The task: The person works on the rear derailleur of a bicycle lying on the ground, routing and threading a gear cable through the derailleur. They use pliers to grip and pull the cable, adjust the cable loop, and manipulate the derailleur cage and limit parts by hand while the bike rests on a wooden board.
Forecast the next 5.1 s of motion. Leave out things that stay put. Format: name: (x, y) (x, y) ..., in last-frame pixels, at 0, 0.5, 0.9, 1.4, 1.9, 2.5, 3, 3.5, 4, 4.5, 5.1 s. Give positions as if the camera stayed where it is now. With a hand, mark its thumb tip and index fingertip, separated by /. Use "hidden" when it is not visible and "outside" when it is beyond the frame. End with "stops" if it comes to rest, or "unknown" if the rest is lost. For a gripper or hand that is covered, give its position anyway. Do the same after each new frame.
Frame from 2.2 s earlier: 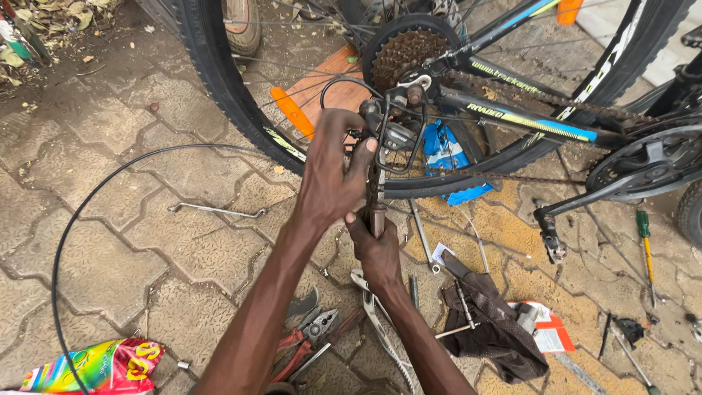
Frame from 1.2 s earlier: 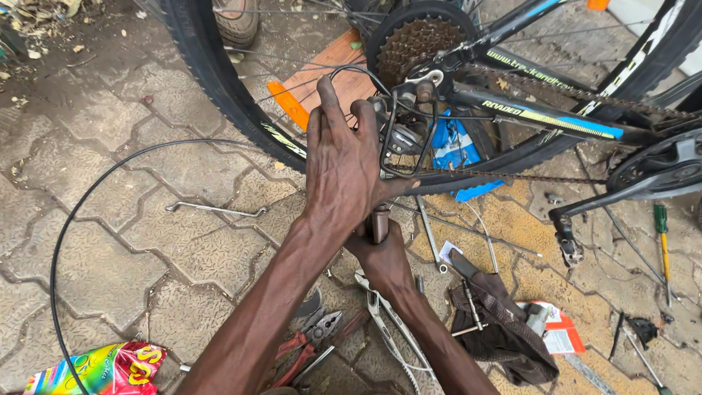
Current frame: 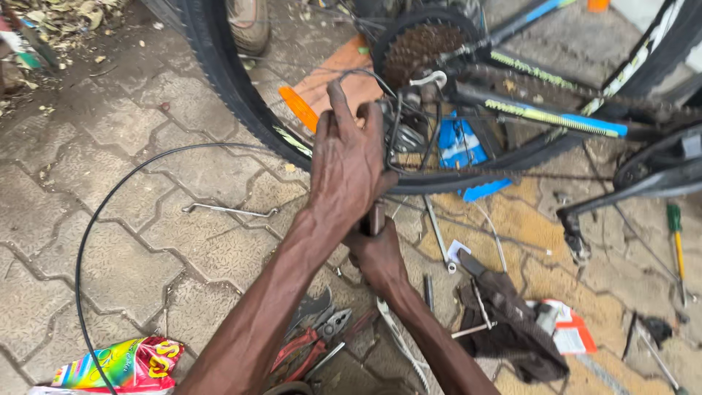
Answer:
dark metal pliers: (375, 215) (377, 191) (376, 184) (374, 185) (379, 186) (379, 182) (378, 180) (379, 188) (373, 183) stops
silver offset ring spanner: hidden hidden hidden hidden hidden hidden hidden hidden hidden (421, 232) (430, 201)
thin silver gear cable: hidden hidden hidden hidden hidden hidden hidden hidden hidden (398, 244) (398, 262)
left hand: (394, 176)/(364, 107) (411, 208)/(381, 206) (397, 203)/(379, 215) (391, 206)/(375, 219) (408, 198)/(375, 220) (383, 202)/(383, 211) (393, 195)/(377, 205) (382, 208)/(378, 217) (378, 199)/(360, 167) (375, 201)/(376, 178) (376, 203)/(377, 185)
right hand: (341, 234)/(352, 239) (354, 226)/(354, 229) (347, 238)/(350, 238) (345, 260)/(353, 250) (355, 243)/(360, 248) (355, 293)/(355, 257) (351, 263)/(348, 238) (337, 271)/(335, 255) (375, 248)/(375, 239) (415, 220)/(416, 216) (395, 181)/(399, 174)

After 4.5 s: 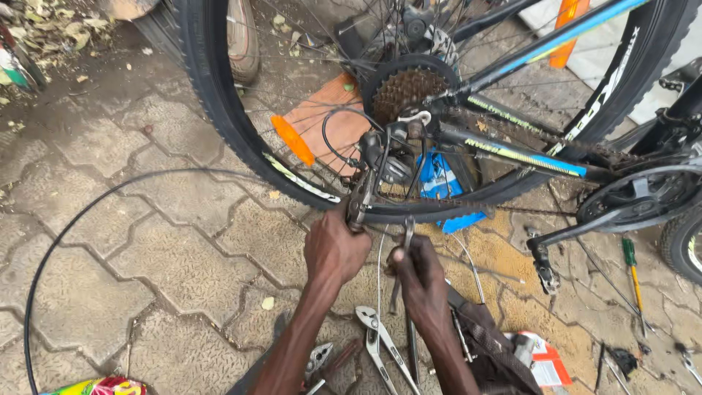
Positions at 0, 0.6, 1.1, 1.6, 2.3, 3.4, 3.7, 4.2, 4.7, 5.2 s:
silver offset ring spanner: (401, 263) (411, 233) (384, 227) (415, 230) (397, 230) (392, 224) (414, 224) (423, 227) (393, 211) (404, 240)
thin silver gear cable: (380, 274) (380, 293) (378, 302) (379, 298) stops
left hand: (358, 232)/(359, 209) (359, 234)/(360, 216) (359, 235)/(358, 229) (358, 240)/(359, 229) (360, 233)/(357, 226) (356, 240)/(355, 234) (356, 241)/(356, 234) (358, 240)/(359, 232) (353, 243)/(353, 240) (360, 238)/(361, 231)
right hand: (396, 251)/(396, 247) (378, 212)/(382, 206) (373, 202)/(370, 197) (385, 209)/(390, 202) (384, 217)/(387, 210) (371, 211)/(370, 202) (391, 214)/(396, 210) (393, 206)/(405, 207) (375, 200)/(375, 202) (389, 223)/(390, 218)

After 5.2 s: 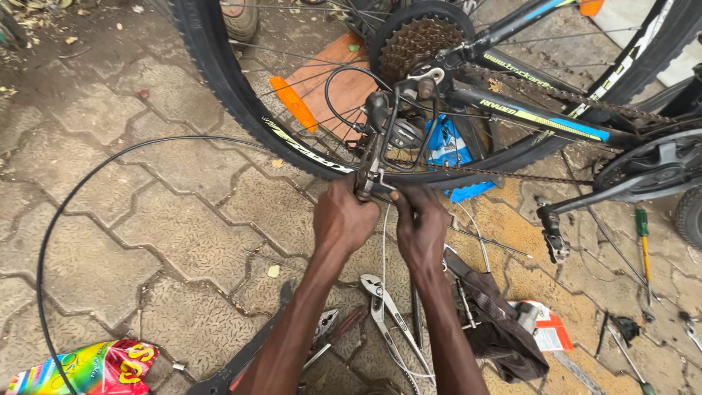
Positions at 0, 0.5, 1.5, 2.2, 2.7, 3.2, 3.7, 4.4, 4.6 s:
dark metal pliers: (364, 180) (366, 179) (365, 182) (358, 197) (308, 250) stops
silver offset ring spanner: (411, 208) (432, 199) (417, 179) (427, 202) (409, 272) (396, 278) (417, 222) (428, 189) (435, 185)
left hand: (366, 206)/(367, 199) (367, 206)/(366, 201) (363, 211)/(369, 207) (359, 216)/(353, 202) (374, 145)/(369, 139) (377, 141)/(373, 145) (375, 157)/(389, 162) (386, 154)/(386, 150) (390, 161)/(389, 148)
right hand: (396, 190)/(397, 185) (407, 180)/(415, 170) (389, 170)/(408, 179) (415, 203)/(417, 201) (419, 258)/(406, 256) (393, 273)/(385, 265) (418, 231)/(414, 217) (446, 207)/(444, 200) (447, 191)/(447, 191)

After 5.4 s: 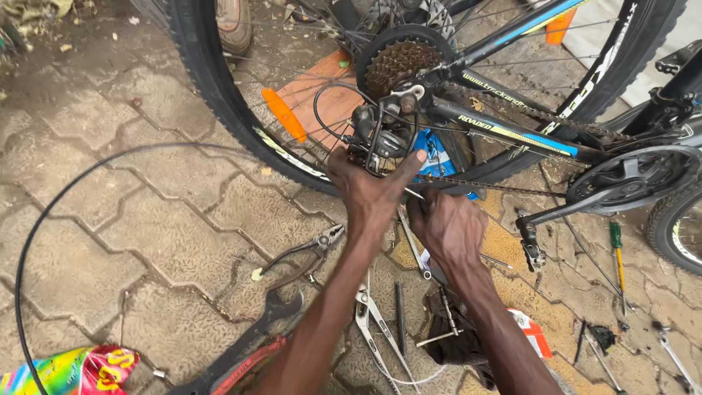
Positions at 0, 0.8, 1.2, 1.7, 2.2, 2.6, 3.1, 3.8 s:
silver offset ring spanner: (419, 196) (413, 198) (407, 200) (399, 202) (414, 204) (416, 200) (411, 197) (409, 194)
left hand: (421, 157)/(340, 151) (416, 166)/(374, 149) (416, 168)/(369, 157) (413, 171)/(372, 156) (418, 171)/(375, 148) (417, 170)/(379, 156) (417, 169)/(372, 161) (415, 167)/(387, 183)
right hand: (414, 205)/(426, 208) (404, 194)/(422, 207) (400, 193)/(412, 199) (390, 189)/(394, 197) (410, 208)/(424, 216) (414, 205)/(427, 208) (407, 198)/(418, 203) (400, 197)/(405, 195)

